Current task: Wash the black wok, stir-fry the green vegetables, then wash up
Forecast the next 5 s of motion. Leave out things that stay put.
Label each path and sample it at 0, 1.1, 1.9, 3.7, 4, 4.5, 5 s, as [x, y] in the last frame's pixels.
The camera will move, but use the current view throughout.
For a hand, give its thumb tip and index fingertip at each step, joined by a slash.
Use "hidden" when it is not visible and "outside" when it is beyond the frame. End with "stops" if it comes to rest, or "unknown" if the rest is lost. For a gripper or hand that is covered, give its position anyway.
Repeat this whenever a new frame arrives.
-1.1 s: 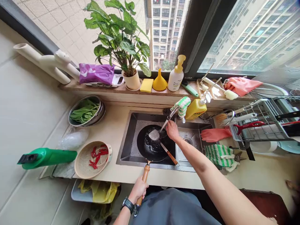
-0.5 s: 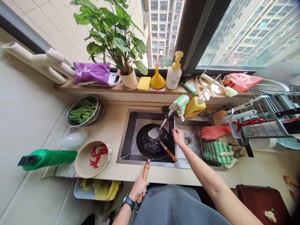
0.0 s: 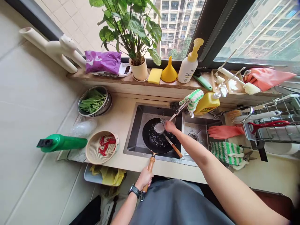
metal spatula with wooden handle: [169, 140] [166, 140] [173, 153] [174, 154] [169, 142] [161, 142] [182, 150]
right hand: [162, 130]/[162, 129] [164, 143]/[165, 140] [188, 163]/[178, 155] [175, 157]/[178, 155] [167, 146]/[170, 142] [164, 155]/[162, 145] [198, 164]/[189, 156]

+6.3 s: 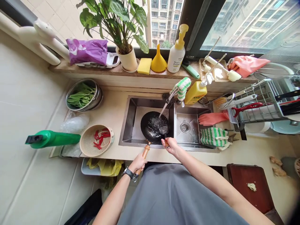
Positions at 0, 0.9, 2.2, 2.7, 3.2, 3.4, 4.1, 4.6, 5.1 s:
metal spatula with wooden handle: hidden [161, 138] [167, 136] [167, 136] [167, 136] [167, 136] [164, 130] [164, 135] [154, 129]

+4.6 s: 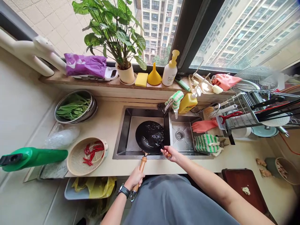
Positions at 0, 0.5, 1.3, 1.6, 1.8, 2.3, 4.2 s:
metal spatula with wooden handle: [161, 144] [151, 139] [169, 141] [170, 141] [169, 140] [157, 134] [165, 141]
right hand: [164, 147]/[163, 147] [154, 144]/[155, 144] [172, 152]/[170, 148] [173, 151]/[171, 147] [172, 149]/[170, 145] [165, 145]/[162, 138] [165, 146]/[165, 145]

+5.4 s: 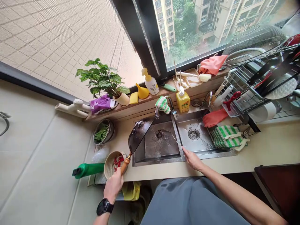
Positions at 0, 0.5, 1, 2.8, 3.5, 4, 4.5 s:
black wok with wooden handle: [140, 133] [142, 136] [148, 144] [156, 136] [158, 139] stops
metal spatula with wooden handle: [177, 142] [178, 141] [182, 142] [173, 125] [173, 128] [170, 133] [165, 132]
left hand: [120, 175]/[121, 170] [130, 180]/[131, 178] [148, 190]/[149, 187] [142, 158]/[143, 154] [159, 167]/[157, 161] [158, 169]/[158, 163] [159, 169]/[159, 162]
right hand: [185, 154]/[181, 148] [188, 152]/[182, 146] [191, 154]/[188, 149] [175, 128]/[175, 121] [177, 134]/[175, 128] [172, 137]/[171, 132] [170, 136]/[167, 130]

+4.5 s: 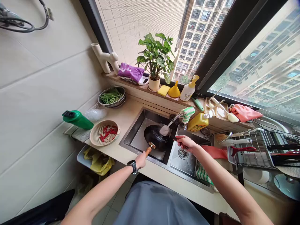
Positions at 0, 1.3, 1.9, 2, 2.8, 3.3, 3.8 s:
black wok with wooden handle: [157, 137] [156, 137] [156, 137] [156, 137] [149, 129] [143, 126] [148, 121]
metal spatula with wooden handle: [172, 137] [178, 136] [189, 147] [188, 149] [187, 163] [177, 161] [176, 156]
left hand: [142, 162]/[145, 156] [142, 161]/[145, 155] [142, 159]/[143, 153] [142, 159]/[143, 153] [134, 159]/[130, 154] [126, 167]/[123, 162] [129, 166]/[124, 162]
right hand: [175, 142]/[174, 136] [183, 149]/[178, 143] [194, 167]/[191, 156] [193, 167]/[190, 156] [185, 180]/[185, 172] [176, 181]/[176, 171] [179, 176]/[176, 166]

